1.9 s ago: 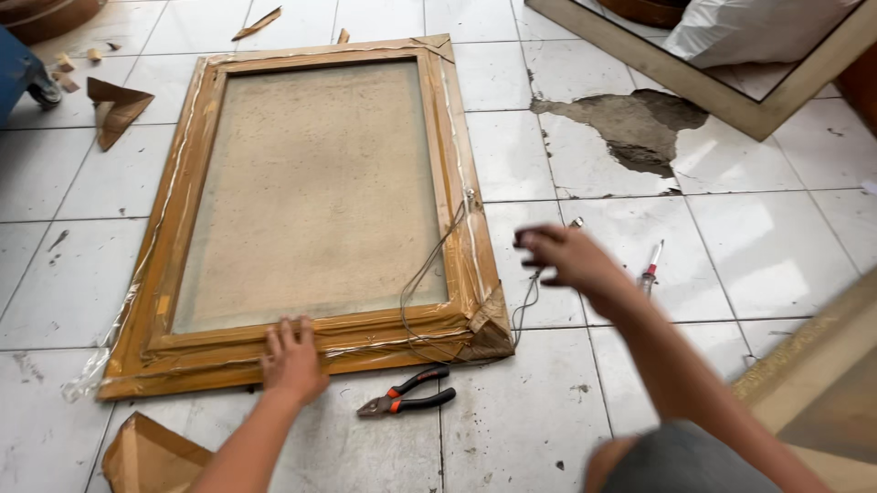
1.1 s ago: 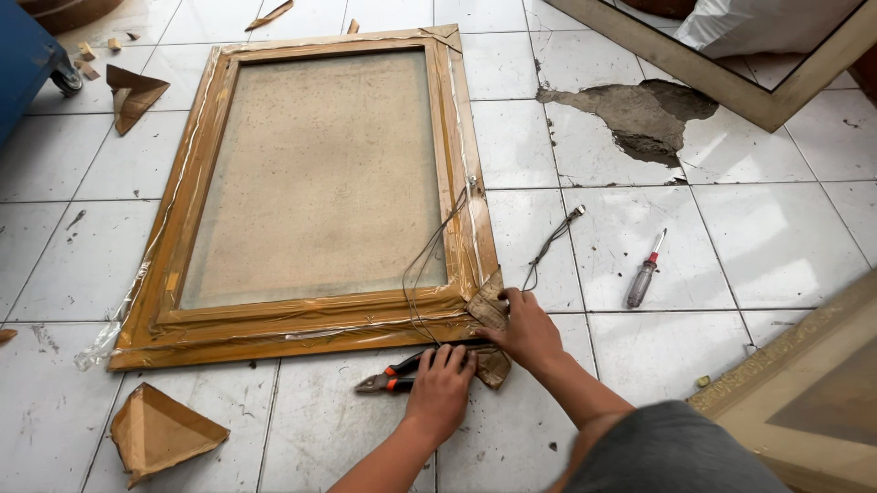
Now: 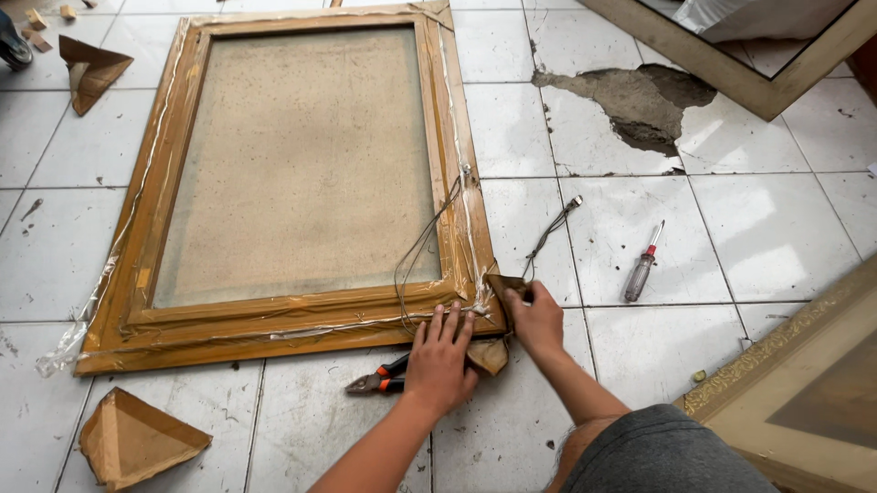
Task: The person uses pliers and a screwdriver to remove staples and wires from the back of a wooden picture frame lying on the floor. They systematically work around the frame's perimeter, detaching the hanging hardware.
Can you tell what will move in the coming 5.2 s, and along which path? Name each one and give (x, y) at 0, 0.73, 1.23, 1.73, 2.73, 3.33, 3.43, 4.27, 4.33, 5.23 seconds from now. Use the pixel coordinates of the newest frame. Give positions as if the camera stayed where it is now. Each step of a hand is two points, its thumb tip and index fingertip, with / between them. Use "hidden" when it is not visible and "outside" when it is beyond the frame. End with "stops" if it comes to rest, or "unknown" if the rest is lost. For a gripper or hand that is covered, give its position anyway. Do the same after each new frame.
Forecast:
black and orange pliers: (384, 379) (396, 364) (532, 269) (516, 296) (509, 298) (523, 310) (538, 305) (544, 303) stops
screwdriver with clear and red handle: (644, 266) (644, 266) (644, 266) (644, 266) (644, 266) (644, 266) (644, 266) (644, 266) (644, 266) (517, 346)
cardboard corner protector: (499, 322) (494, 315) (493, 292) (496, 313) (495, 318) (492, 310) (493, 311) (507, 320) stops
left hand: (475, 371)/(473, 315) (379, 278)/(386, 286) (522, 336)/(527, 295) (503, 330)/(479, 288) (493, 340)/(476, 292) (487, 319)/(471, 295) (482, 314)/(464, 307) (417, 381)/(407, 362) (389, 370)/(372, 344) (447, 317)/(469, 312)
right hand: (505, 295)/(511, 293) (415, 370)/(426, 377) (529, 276)/(528, 282) (523, 315)/(538, 313) (518, 315)/(527, 306) (525, 287)/(524, 312) (541, 282)/(535, 305) (551, 292)/(565, 294) (586, 278)/(601, 271) (526, 359)/(520, 343)

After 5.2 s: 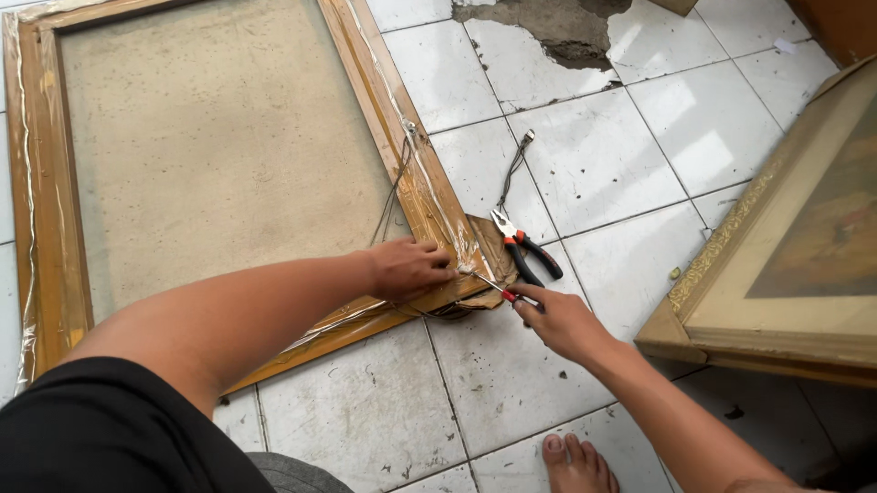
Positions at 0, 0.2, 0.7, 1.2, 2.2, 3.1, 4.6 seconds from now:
black and orange pliers: (519, 244) (519, 244) (519, 244) (519, 244) (519, 244) (519, 244) (503, 268)
screwdriver with clear and red handle: (513, 297) (507, 298) (487, 291) (487, 287) (536, 258) (486, 307) (538, 427)
left hand: (429, 286)/(449, 275) (417, 285)/(420, 250) (402, 284)/(392, 255) (402, 271)/(397, 255) (396, 268)/(389, 253) (419, 302)/(459, 267) (411, 302)/(446, 266)
right hand: (521, 306)/(509, 292) (520, 308)/(509, 290) (508, 318)/(492, 292) (511, 311)/(495, 296) (538, 259)/(519, 259) (495, 296)/(478, 318) (505, 287)/(522, 288)

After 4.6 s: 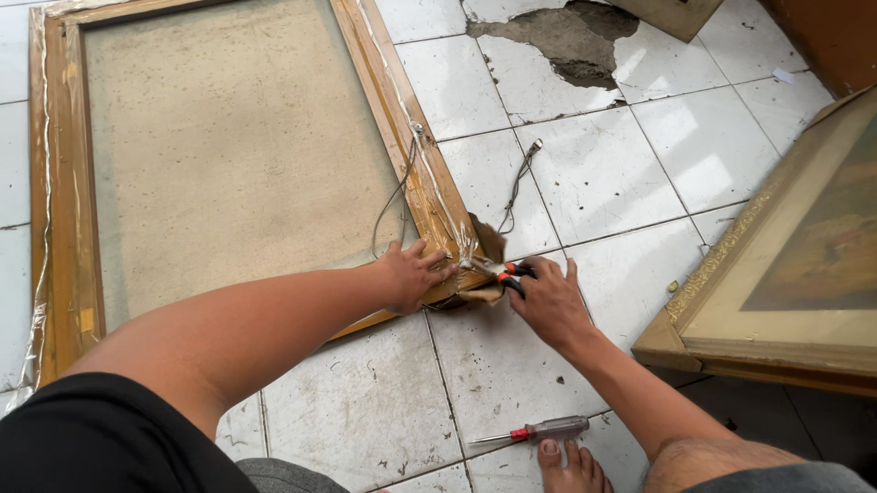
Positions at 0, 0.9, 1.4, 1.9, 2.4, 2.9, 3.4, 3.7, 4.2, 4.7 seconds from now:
black and orange pliers: (507, 273) (510, 272) (505, 274) (504, 275) (533, 273) (539, 245) stops
screwdriver with clear and red handle: (537, 430) (537, 430) (537, 430) (537, 430) (537, 430) (537, 430) (510, 273) (494, 277) (491, 282) (476, 275)
left hand: (416, 302)/(452, 268) (416, 305)/(452, 269) (416, 303)/(453, 269) (418, 304)/(454, 269) (408, 295)/(444, 265) (439, 304)/(465, 263) (426, 319)/(449, 282) (414, 321)/(437, 280) (421, 285)/(410, 248) (421, 289)/(416, 247)
right hand: (508, 291)/(525, 293) (517, 286)/(529, 287) (519, 291)/(532, 293) (509, 285)/(537, 309) (529, 260)/(532, 298) (544, 444)/(532, 405) (533, 284)/(518, 284) (505, 286)/(494, 271) (500, 289)/(490, 279) (488, 290)/(482, 283)

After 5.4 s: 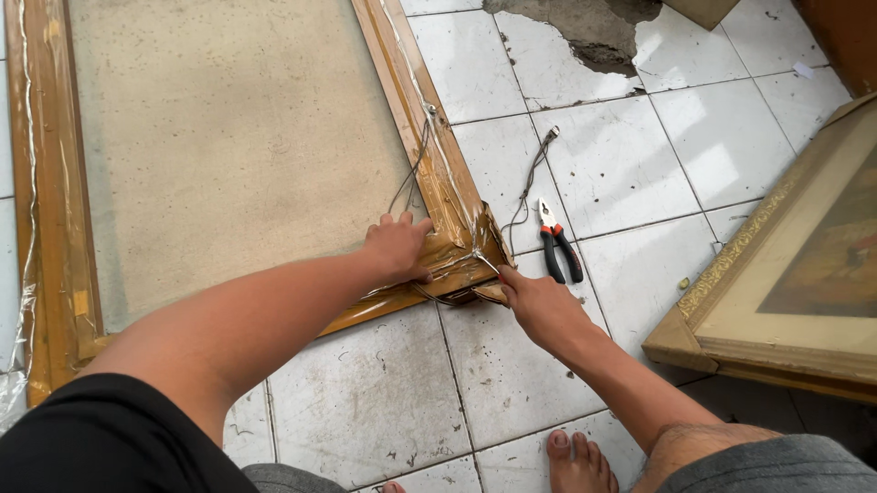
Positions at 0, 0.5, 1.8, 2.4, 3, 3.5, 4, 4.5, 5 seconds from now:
black and orange pliers: (555, 238) (555, 238) (550, 241) (548, 190) (519, 224) (509, 236) (527, 254) (565, 207) (565, 240)
screwdriver with clear and red handle: (496, 273) (495, 286) (453, 262) (439, 288) (435, 290) (440, 290) (435, 294) (419, 293) (492, 247)
left hand: (431, 280)/(422, 234) (426, 279)/(423, 235) (445, 269)/(444, 267) (419, 292)/(437, 266) (412, 293)/(433, 271) (416, 296)/(444, 272) (413, 299)/(445, 275) (458, 285)/(449, 279) (458, 223)/(472, 217)
right hand: (509, 286)/(501, 274) (500, 278)/(481, 283) (541, 271)/(556, 255) (552, 182)/(544, 207) (517, 239)/(529, 246) (524, 244)/(525, 230) (508, 242)/(517, 266) (558, 224)/(579, 223) (453, 201)/(448, 208)

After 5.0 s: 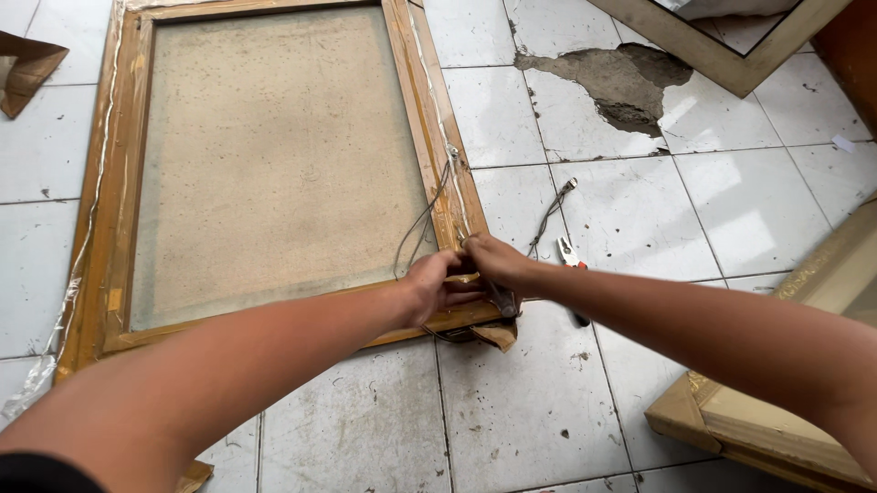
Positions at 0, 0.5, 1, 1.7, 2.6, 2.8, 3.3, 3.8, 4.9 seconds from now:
wooden picture frame: (277, 162) (278, 167) (300, 155) (337, 146) (330, 149) (326, 151) (327, 155) (303, 160) (392, 139)
screwdriver with clear and red handle: (493, 290) (419, 196) (431, 206) (301, 290) (351, 234) (451, 187) (451, 209) (399, 225) (483, 204)
cardboard corner protector: (499, 329) (499, 329) (499, 329) (499, 329) (499, 329) (499, 329) (499, 329) (499, 329) (237, 393)
cardboard corner protector: (196, 475) (196, 475) (196, 475) (153, 492) (63, 121) stops
left hand: (461, 264)/(476, 259) (326, 367)/(339, 291) (320, 352)/(344, 282) outside (184, 285)/(174, 260) (365, 359)/(365, 288) (332, 357)/(348, 288) (193, 298)/(201, 253) (236, 348)/(214, 370)
right hand: (461, 242)/(457, 248) (438, 200)/(423, 198) (447, 202)/(438, 204) (307, 311)/(315, 282) (362, 248)/(356, 242) (474, 192)/(457, 187) (465, 214)/(452, 206) (401, 236)/(386, 221) (485, 215)/(479, 195)

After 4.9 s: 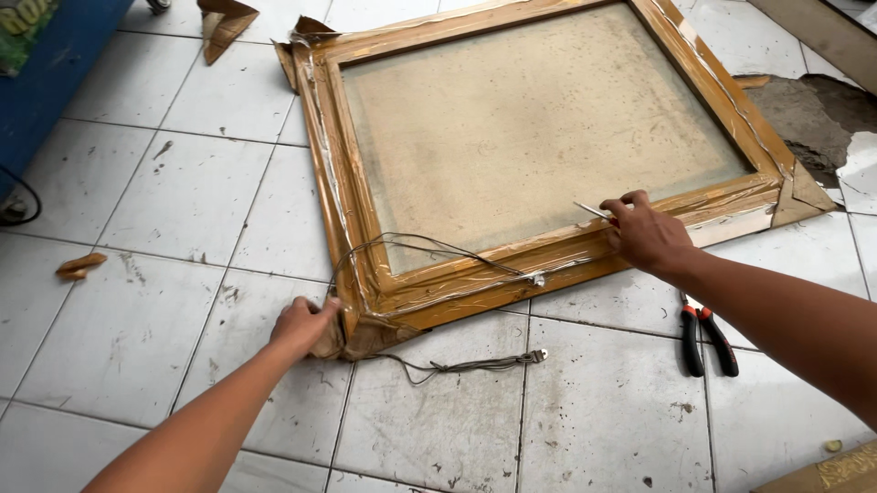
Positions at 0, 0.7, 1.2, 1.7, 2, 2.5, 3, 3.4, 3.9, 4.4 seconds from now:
wooden picture frame: (534, 134) (529, 144) (528, 148) (520, 144) (516, 150) (519, 148) (521, 150) (521, 151) (499, 150) (489, 155)
screwdriver with clear and red handle: (607, 218) (441, 297) (413, 294) (362, 299) (373, 310) (388, 297) (423, 322) (421, 319) (417, 303) (417, 311)
cardboard corner protector: (345, 337) (349, 346) (349, 339) (326, 341) (325, 343) (357, 348) (365, 348) (365, 349) stops
left hand: (344, 297)/(319, 312) (358, 336)/(313, 309) (364, 331)/(357, 318) (354, 359)/(344, 327) (356, 354)/(348, 339) (359, 313)/(346, 311) (372, 322)/(357, 323) (372, 320)/(326, 293) (379, 336)/(324, 291) (375, 329)/(328, 291)
right hand: (608, 230)/(605, 207) (444, 305)/(438, 300) (398, 323)/(413, 318) (369, 326)/(370, 304) (373, 339)/(373, 314) (397, 326)/(389, 302) (426, 326)/(425, 320) (424, 323)/(427, 317) (423, 307)/(429, 302) (425, 309)/(433, 308)

